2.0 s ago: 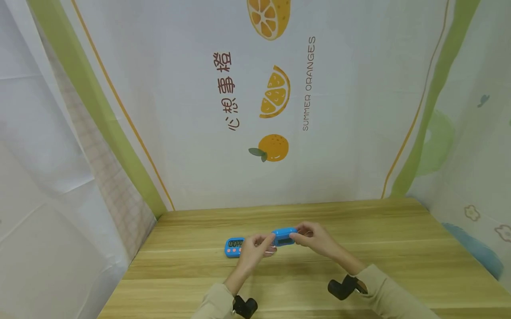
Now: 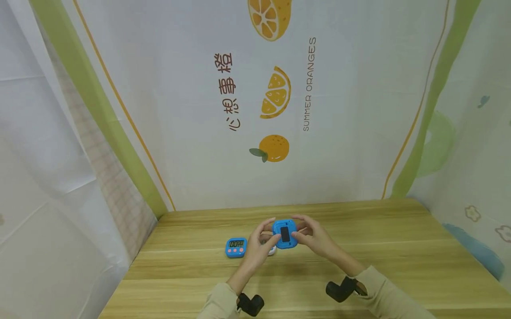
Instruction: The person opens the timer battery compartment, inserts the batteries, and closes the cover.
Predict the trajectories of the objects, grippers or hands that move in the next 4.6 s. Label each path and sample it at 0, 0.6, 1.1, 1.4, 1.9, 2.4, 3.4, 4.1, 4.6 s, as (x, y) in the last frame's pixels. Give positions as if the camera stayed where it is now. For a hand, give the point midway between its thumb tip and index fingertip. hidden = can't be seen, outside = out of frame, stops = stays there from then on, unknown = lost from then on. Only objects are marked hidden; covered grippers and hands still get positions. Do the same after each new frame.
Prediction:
blue battery cover: (292, 233) (292, 236) (293, 236) (294, 238) (295, 237) (296, 239) (318, 255) (323, 270) (322, 271)
right hand: (288, 226) (285, 230) (286, 231) (287, 233) (288, 233) (289, 234) (311, 251) (316, 265) (323, 244)

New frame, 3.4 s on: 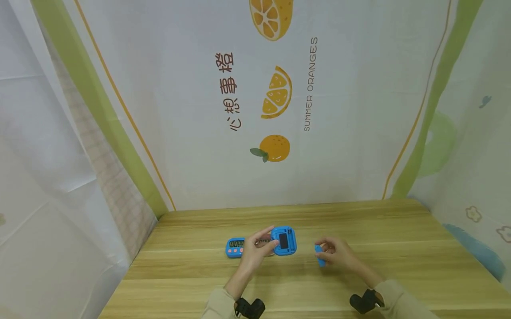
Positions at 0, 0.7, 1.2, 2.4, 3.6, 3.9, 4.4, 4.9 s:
blue battery cover: (319, 255) (324, 270) stops
small black battery: (330, 240) (330, 240) (330, 240) (331, 243) (303, 232) (294, 237) (290, 241) (290, 241)
right hand: (312, 251) (317, 265) (323, 244) (327, 245) (300, 233) (290, 238) (285, 244) (287, 246)

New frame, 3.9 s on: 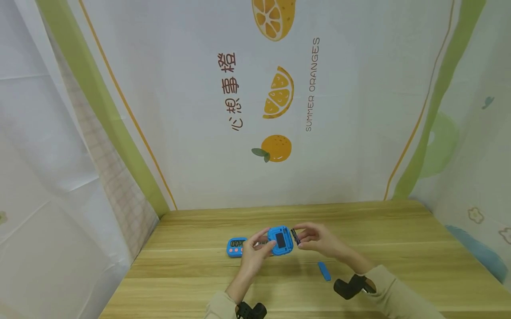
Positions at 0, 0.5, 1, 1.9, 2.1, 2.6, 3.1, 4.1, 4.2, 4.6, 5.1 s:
right hand: (292, 238) (287, 244) (289, 245) (289, 242) (288, 240) (288, 244) (289, 244) (292, 240) (295, 241) (310, 254) (318, 268)

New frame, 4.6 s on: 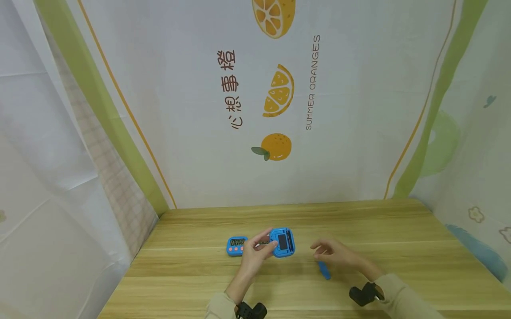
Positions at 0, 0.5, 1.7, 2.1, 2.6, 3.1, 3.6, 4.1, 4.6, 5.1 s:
blue battery cover: (324, 270) (324, 270) (325, 266) (316, 256) (303, 241) (294, 241) (290, 240) (290, 241) (292, 242) (293, 245)
right hand: (309, 254) (318, 267) (318, 260) (312, 253) (298, 237) (289, 236) (286, 237) (287, 239) (289, 239) (289, 245)

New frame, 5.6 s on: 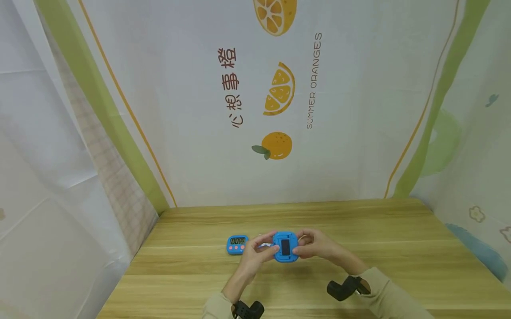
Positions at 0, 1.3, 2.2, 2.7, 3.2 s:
blue digital timer: (286, 246) (287, 235) (296, 238) (301, 235) (300, 236)
blue battery cover: (294, 245) (293, 230) hidden hidden hidden
left hand: (274, 240) (272, 236) (286, 240) (290, 239) (290, 240)
right hand: (290, 248) (293, 236) (301, 240) (305, 234) (304, 236)

